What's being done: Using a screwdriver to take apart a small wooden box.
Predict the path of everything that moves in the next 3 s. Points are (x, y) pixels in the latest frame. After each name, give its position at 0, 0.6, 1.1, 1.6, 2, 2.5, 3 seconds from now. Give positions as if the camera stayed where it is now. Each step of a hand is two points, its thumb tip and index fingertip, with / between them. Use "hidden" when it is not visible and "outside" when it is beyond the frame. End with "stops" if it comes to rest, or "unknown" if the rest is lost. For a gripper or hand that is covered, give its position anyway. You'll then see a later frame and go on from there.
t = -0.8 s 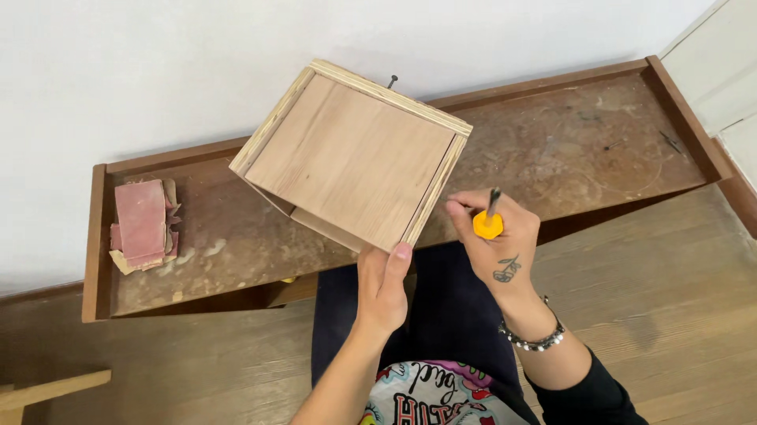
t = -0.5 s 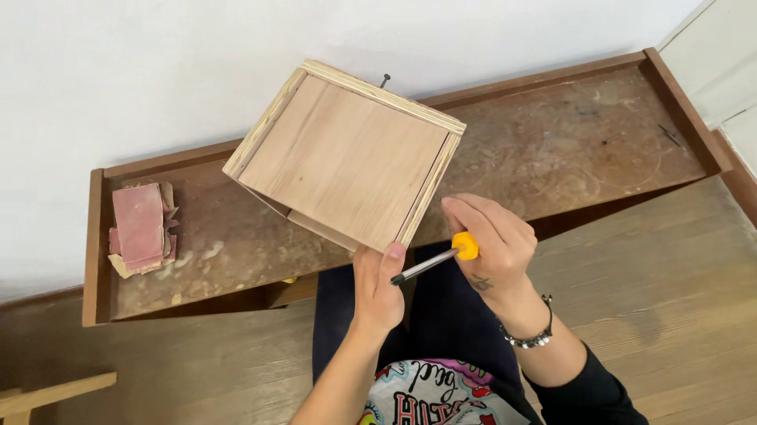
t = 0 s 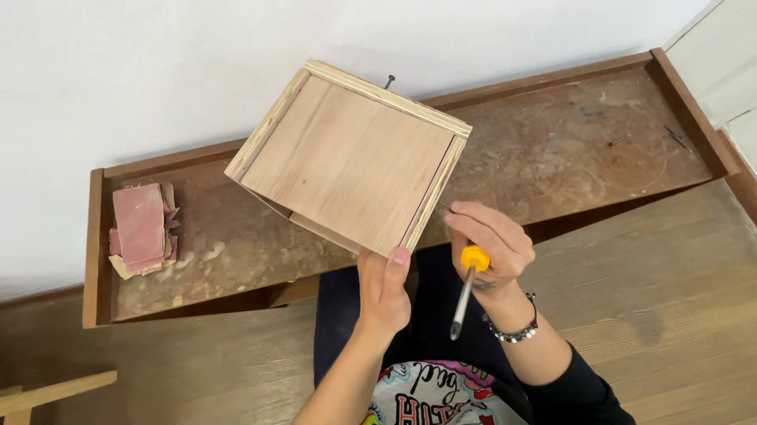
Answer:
small wooden box: (348, 161) (347, 160) (342, 159) (344, 159) (345, 161) (342, 156) (329, 201)
yellow-handled screwdriver: (473, 262) (472, 265) (468, 264) (509, 246) (508, 189) (509, 177) (484, 135)
small dark screw: (448, 209) (446, 207) (445, 206) (450, 207) (458, 205) (463, 204) hidden
left hand: (405, 246)/(400, 193) (405, 247)/(402, 196) (404, 245)/(396, 191) (410, 249)/(401, 192) (413, 251)/(404, 192) (402, 247)/(389, 191) (383, 187)/(363, 179)
right hand: (447, 208)/(444, 220) (452, 206)/(450, 223) (453, 204)/(450, 225) (453, 204)/(477, 216) (478, 196)/(485, 191) (501, 193)/(510, 169) (475, 146)/(491, 126)

